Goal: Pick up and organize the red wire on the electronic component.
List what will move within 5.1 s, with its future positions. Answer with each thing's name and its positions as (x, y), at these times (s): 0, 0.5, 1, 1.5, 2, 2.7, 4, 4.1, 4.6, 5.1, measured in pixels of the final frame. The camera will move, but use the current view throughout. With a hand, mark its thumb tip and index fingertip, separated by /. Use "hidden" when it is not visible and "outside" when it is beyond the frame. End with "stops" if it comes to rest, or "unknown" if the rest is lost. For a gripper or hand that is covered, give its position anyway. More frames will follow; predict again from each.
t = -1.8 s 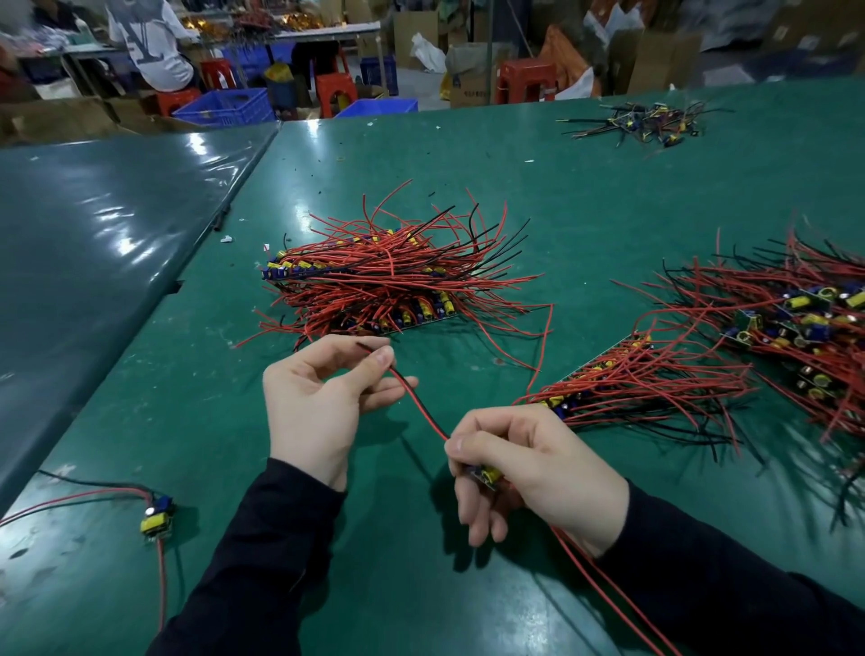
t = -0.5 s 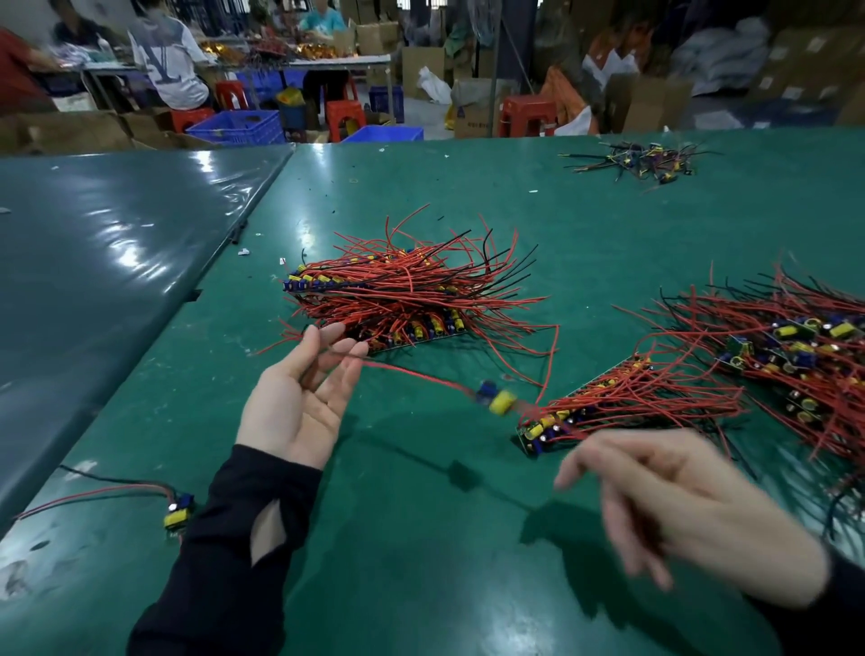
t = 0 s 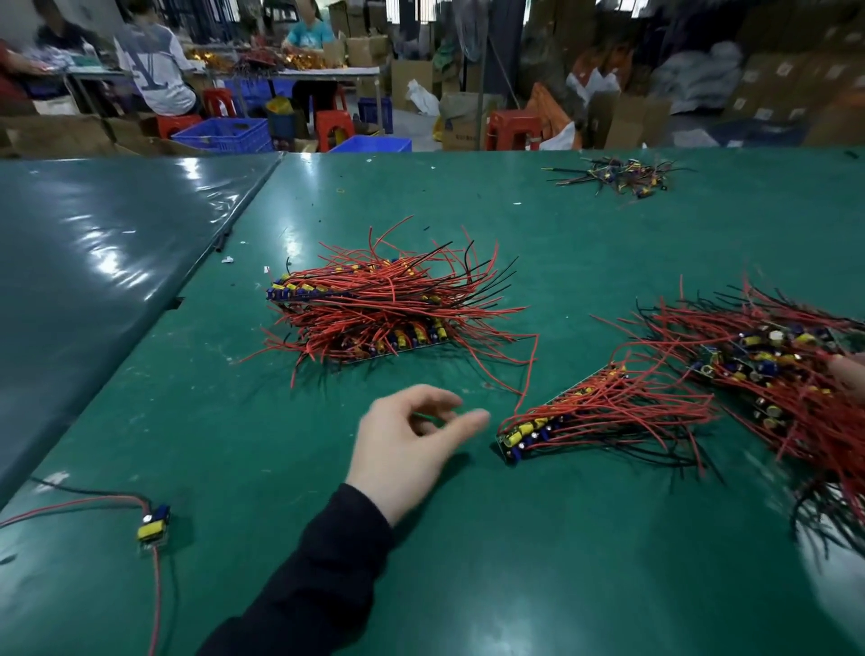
strip of joined circuit boards with red and black wires: (584, 411) (564, 436) (543, 463) (560, 481) (569, 464) (643, 444) stops
small circuit board with red and black wires: hidden hidden (453, 395) (464, 422) (455, 410) (432, 406) (471, 404) (475, 398) (464, 404) (460, 403)

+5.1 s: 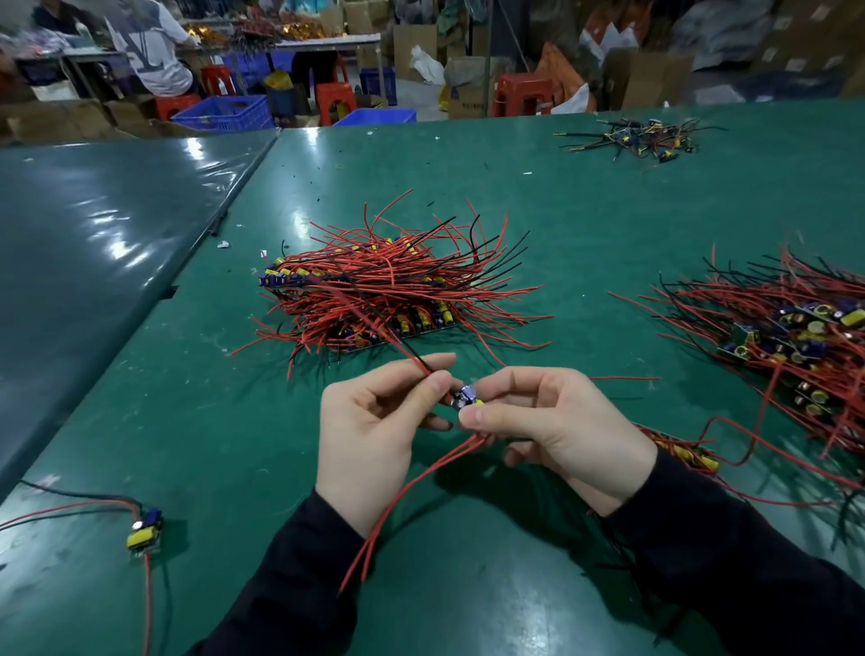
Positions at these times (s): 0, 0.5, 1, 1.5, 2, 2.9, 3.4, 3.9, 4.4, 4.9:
small circuit board with red and black wires: (466, 399) (494, 441) (487, 457) (489, 470) (483, 494) (498, 393) (475, 431) (500, 467) (505, 451) (492, 439)
left hand: (449, 378)/(458, 364) (473, 397)/(482, 394) (446, 390)/(455, 382) (418, 378)/(423, 364) (386, 357)/(392, 360) (485, 402)/(483, 380) (461, 400)/(467, 391) (493, 441)/(503, 417) (491, 455)/(480, 423) (470, 404)/(473, 384)
right hand: (462, 428)/(463, 408) (461, 422)/(458, 422) (453, 420)/(460, 451) (445, 435)/(455, 467) (442, 468)/(450, 501) (498, 374)/(503, 369) (512, 473)/(472, 414) (474, 444)/(463, 481) (479, 418)/(462, 475) (460, 417)/(456, 441)

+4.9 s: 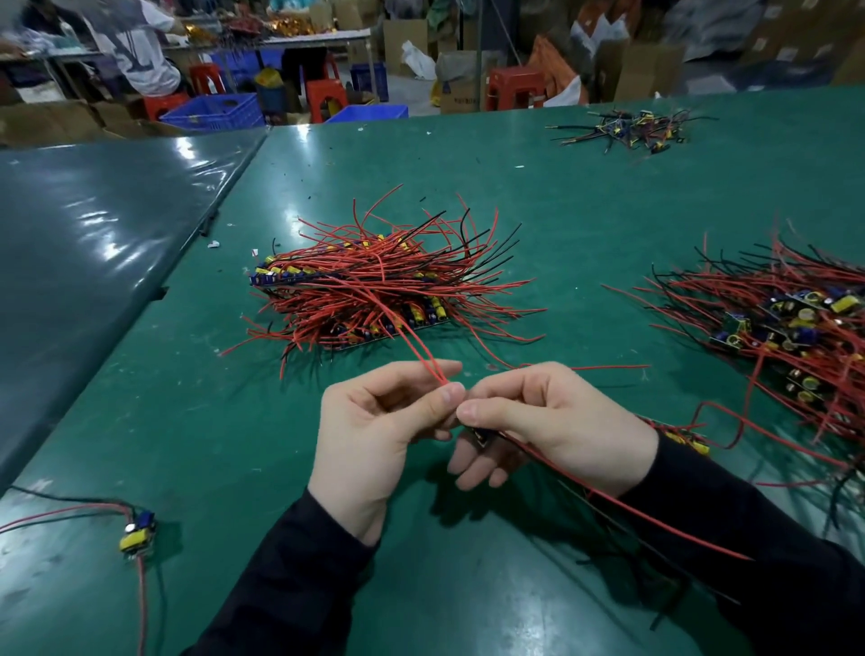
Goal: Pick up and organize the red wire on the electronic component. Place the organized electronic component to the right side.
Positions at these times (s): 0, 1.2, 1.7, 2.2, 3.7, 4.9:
small circuit board with red and black wires: (484, 433) (504, 433) (485, 466) (486, 476) (515, 420) (771, 206)
left hand: (461, 398)/(464, 378) (422, 381)/(437, 375) (430, 384)/(436, 386) (411, 366)/(411, 364) (356, 332)/(351, 356) (479, 425)/(488, 440)
right hand: (452, 411)/(448, 435) (455, 416)/(474, 447) (443, 438)/(459, 474) (431, 450)/(457, 486) (473, 397)/(466, 423) (793, 166)/(762, 183)

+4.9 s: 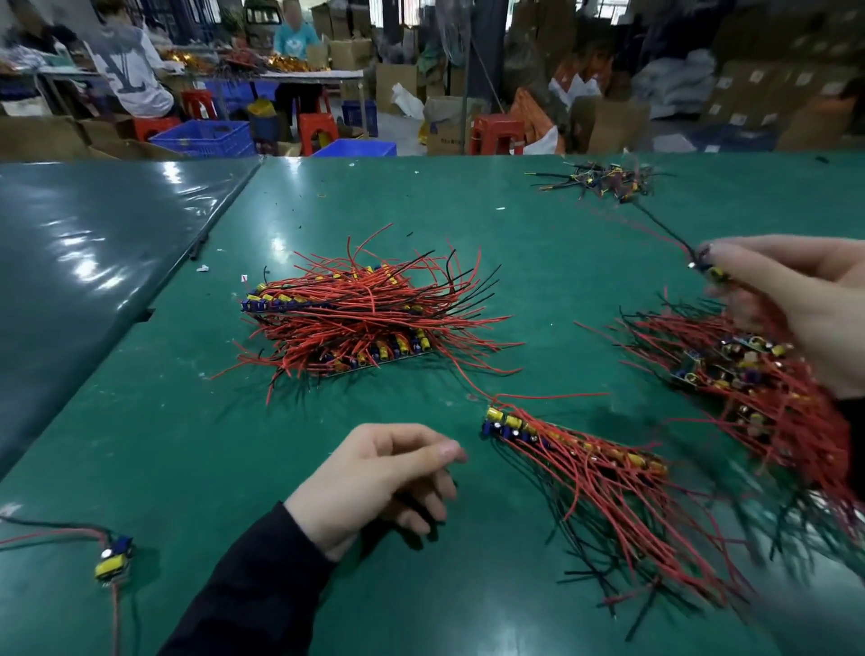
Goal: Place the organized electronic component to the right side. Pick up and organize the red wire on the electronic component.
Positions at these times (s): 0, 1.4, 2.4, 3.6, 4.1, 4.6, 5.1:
strip of joined circuit boards with red and black wires: (588, 463) (537, 483) (587, 466) (593, 440) stops
small circuit board with red and black wires: hidden (431, 419) (403, 421) (468, 497) (490, 487) (485, 477) (488, 462)
left hand: (461, 453)/(469, 467) (446, 430)/(448, 445) (409, 418)/(420, 405) (480, 476)/(473, 473) (473, 481)/(462, 466) (460, 449)/(464, 446) (469, 450)/(471, 410)
right hand: (726, 237)/(704, 246) (443, 436)/(460, 447) (509, 406)/(508, 367) (446, 477)/(446, 491) (469, 469)/(444, 494) (457, 446)/(457, 472) (450, 435)/(463, 465)

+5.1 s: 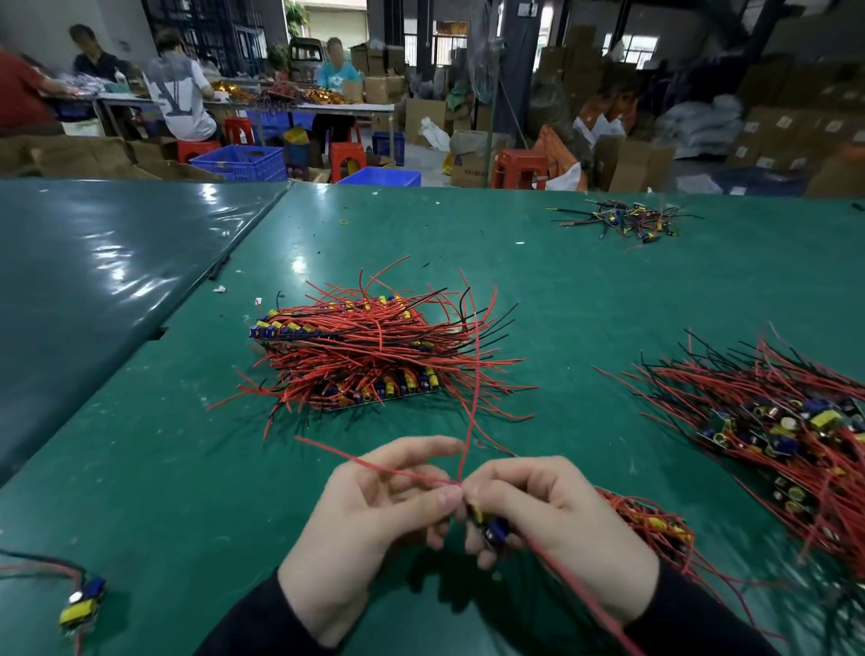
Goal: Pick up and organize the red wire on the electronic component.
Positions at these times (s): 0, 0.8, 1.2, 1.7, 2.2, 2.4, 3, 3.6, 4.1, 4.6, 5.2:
small circuit board with red and black wires: (489, 526) (501, 554) (475, 543) (486, 567) (477, 558) (471, 557) (468, 578) (467, 556) (462, 578) (454, 601) (455, 594)
left hand: (468, 511)/(474, 464) (471, 559)/(450, 526) (456, 500)/(459, 488) (427, 567)/(443, 506) (464, 503)/(460, 496) (447, 499)/(448, 487) (434, 489)/(452, 499) (405, 447)/(441, 430) (379, 429)/(372, 455) (374, 425)/(306, 487) (338, 407)/(315, 466)
right hand: (449, 490)/(460, 529) (446, 522)/(460, 563) (447, 496)/(446, 542) (432, 523)/(449, 572) (442, 520)/(451, 556) (433, 509)/(441, 551) (425, 526)/(435, 566) (430, 501)/(439, 545) (418, 528)/(430, 566) (403, 551)/(415, 583) (403, 545)/(414, 586)

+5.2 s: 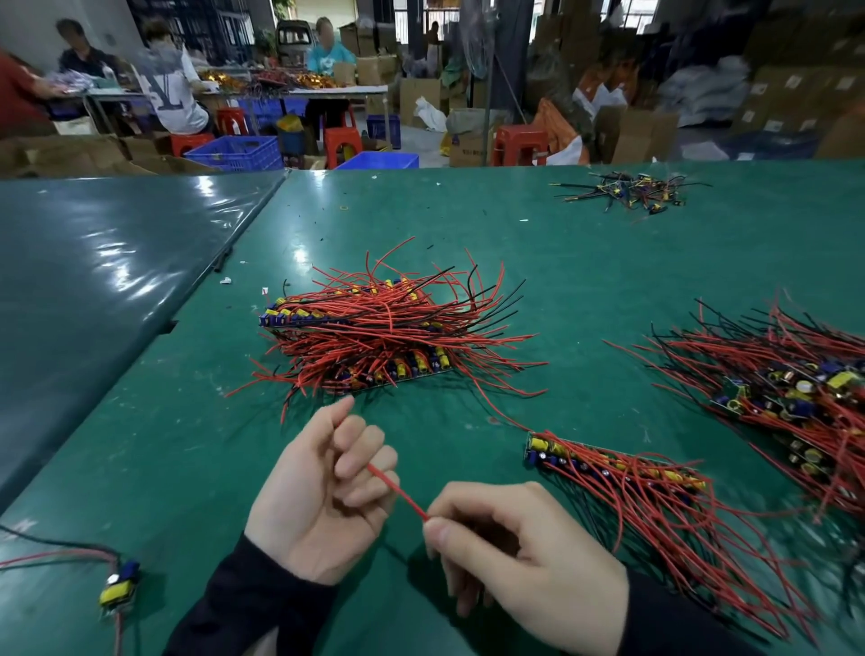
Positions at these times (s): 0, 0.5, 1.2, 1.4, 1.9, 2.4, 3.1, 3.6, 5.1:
small circuit board with red and black wires: (480, 561) (486, 523) (500, 535) (490, 546) (477, 572) (475, 582) (509, 436) (465, 470) (472, 488)
left hand: (355, 388)/(337, 446) (468, 468)/(477, 464) (484, 464)/(465, 481) (464, 450)/(453, 472) (396, 410)/(407, 419) (380, 404)/(388, 394) (490, 462)/(478, 464) (434, 430)/(453, 425) (467, 449)/(461, 460)
right hand: (427, 517)/(440, 555) (448, 478)/(448, 517) (456, 494)/(461, 533) (450, 496)/(459, 540) (434, 522)/(445, 565) (422, 528)/(438, 575) (519, 421)/(524, 416) (477, 505)/(462, 468) (458, 485)/(449, 511)

